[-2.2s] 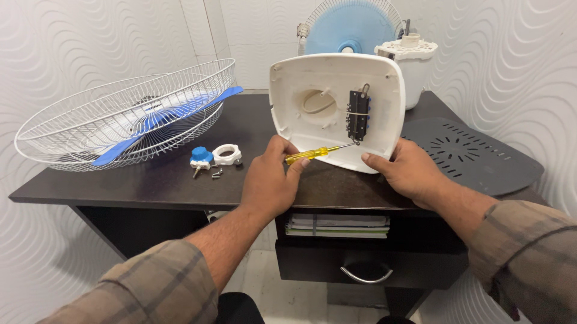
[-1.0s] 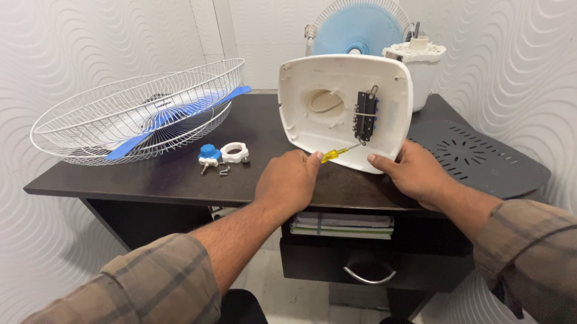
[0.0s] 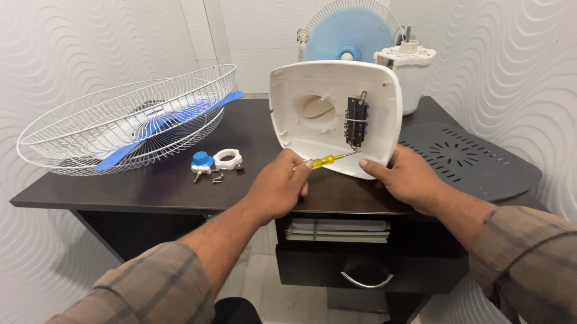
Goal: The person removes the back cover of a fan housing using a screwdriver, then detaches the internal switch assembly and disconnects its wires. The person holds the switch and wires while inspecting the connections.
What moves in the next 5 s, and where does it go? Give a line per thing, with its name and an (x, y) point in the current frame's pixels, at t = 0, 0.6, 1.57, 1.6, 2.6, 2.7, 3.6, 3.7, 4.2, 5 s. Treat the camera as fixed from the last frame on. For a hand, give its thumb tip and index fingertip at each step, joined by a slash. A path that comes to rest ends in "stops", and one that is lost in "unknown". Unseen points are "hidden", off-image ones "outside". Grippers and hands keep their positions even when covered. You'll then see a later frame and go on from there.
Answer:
yellow-handled screwdriver: (326, 160) (320, 156) (321, 158) (320, 158) (321, 157) (321, 157) (328, 163) (328, 158) (316, 147) (328, 168)
left hand: (310, 164)/(303, 172) (301, 158)/(297, 168) (301, 158)/(296, 171) (302, 158)/(296, 171) (301, 158)/(297, 171) (302, 158)/(297, 171) (310, 162)/(304, 181) (304, 157)/(304, 179) (293, 152)/(302, 168) (315, 182)/(314, 189)

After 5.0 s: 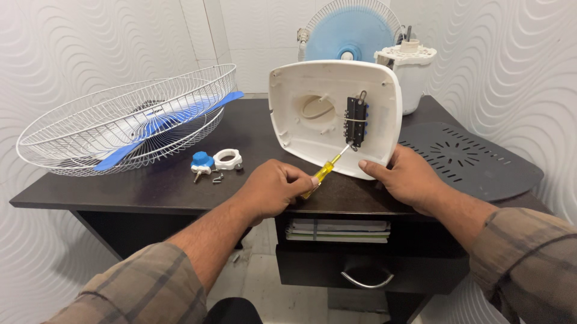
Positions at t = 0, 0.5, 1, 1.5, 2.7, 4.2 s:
left hand: (314, 183)/(313, 190) (317, 186)/(313, 197) (317, 185)/(312, 198) (317, 185)/(311, 198) (317, 178)/(301, 165) (310, 170)/(305, 176)

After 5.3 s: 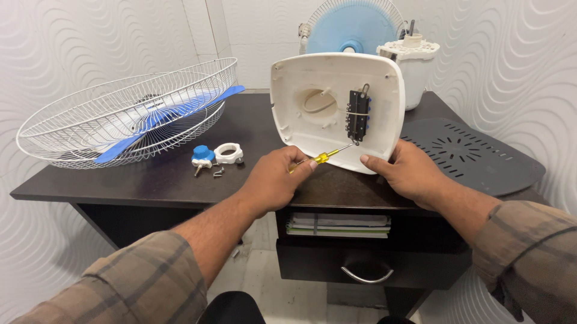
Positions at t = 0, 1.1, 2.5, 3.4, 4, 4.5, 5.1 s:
yellow-handled screwdriver: (321, 158) (328, 160) (324, 159) (325, 162) (325, 161) (327, 160) (333, 161)
left hand: (315, 164)/(305, 167) (321, 163)/(315, 180) (323, 166)/(309, 170) (323, 168)/(312, 174) (324, 167)/(313, 174) (326, 162)/(317, 172) (329, 163)/(322, 184)

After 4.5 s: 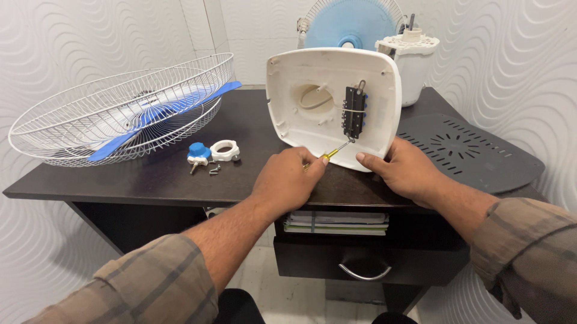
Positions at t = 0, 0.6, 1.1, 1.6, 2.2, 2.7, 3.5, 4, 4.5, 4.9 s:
yellow-handled screwdriver: (325, 157) (332, 158) (329, 154) (320, 151) (323, 157) (323, 156) (332, 156) (335, 158) (326, 146) (328, 141)
left hand: (324, 160)/(316, 169) (327, 161)/(321, 182) (329, 156)/(324, 165) (322, 160)/(310, 157) (322, 163)/(313, 162) (323, 164)/(312, 162) (326, 152)/(329, 168) (332, 151)/(339, 168) (350, 148)/(346, 157) (353, 143)/(348, 143)

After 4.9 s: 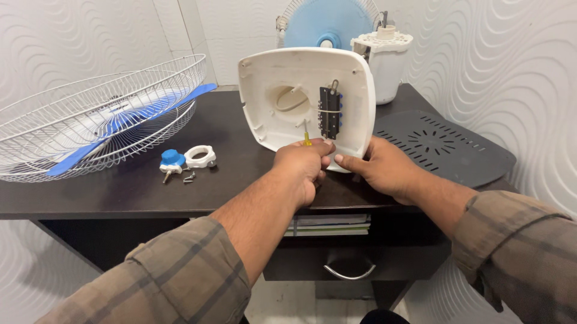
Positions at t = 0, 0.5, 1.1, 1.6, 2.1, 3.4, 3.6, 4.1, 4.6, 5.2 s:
yellow-handled screwdriver: (307, 142) (301, 143) (279, 148) (281, 162) (271, 163) (162, 171) (163, 171) (185, 170) (213, 164) (201, 159)
left hand: (332, 144)/(327, 144) (325, 149)/(323, 150) (293, 156)/(290, 155) (301, 177)/(281, 167) (280, 169)/(270, 164) (175, 176)/(169, 172) (175, 176)/(170, 173) (196, 172)/(192, 167) (220, 169)/(215, 161) (214, 160)/(187, 151)
right hand: (337, 160)/(335, 157) (336, 160)/(334, 157) (337, 162)/(340, 155) (339, 163)/(344, 156) (366, 131)/(366, 126) (267, 231)/(259, 176) (266, 231)/(259, 174) (264, 224)/(257, 175) (264, 223)/(256, 174) (275, 186)/(280, 175)

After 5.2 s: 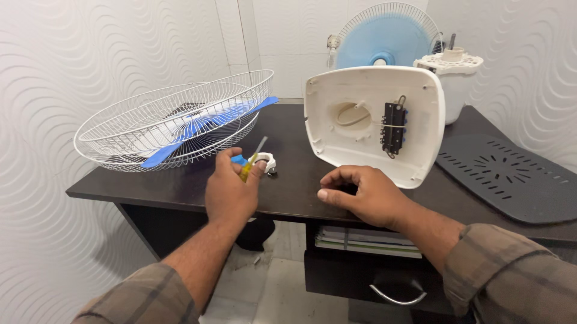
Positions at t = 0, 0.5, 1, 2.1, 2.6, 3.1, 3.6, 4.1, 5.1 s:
yellow-handled screwdriver: (250, 163) (338, 173) (415, 169) (428, 168) (431, 167) (435, 164) (440, 162) (439, 158) (484, 142)
black switch assembly with wires: (393, 127) (393, 127) (393, 127) (393, 127) (401, 129) (376, 175) (346, 189) (336, 181) (317, 165)
white fan base housing: (372, 124) (372, 124) (372, 124) (373, 124) (375, 125) (375, 125) (375, 124) (373, 122) (390, 125)
left hand: (262, 165)/(237, 154) (337, 184)/(327, 169) (364, 177)/(350, 168) (392, 164)/(364, 145) (394, 154)/(375, 145) (359, 193)/(352, 179) (332, 196)/(324, 183) (327, 188)/(327, 182) (307, 167)/(312, 165)
right hand: (320, 197)/(324, 186) (344, 180)/(334, 183) (425, 149)/(409, 157) (398, 165)/(403, 155) (401, 166)/(404, 154) (405, 163)/(409, 156) (406, 160)/(416, 157) (408, 157)/(420, 157) (446, 137)/(478, 141)

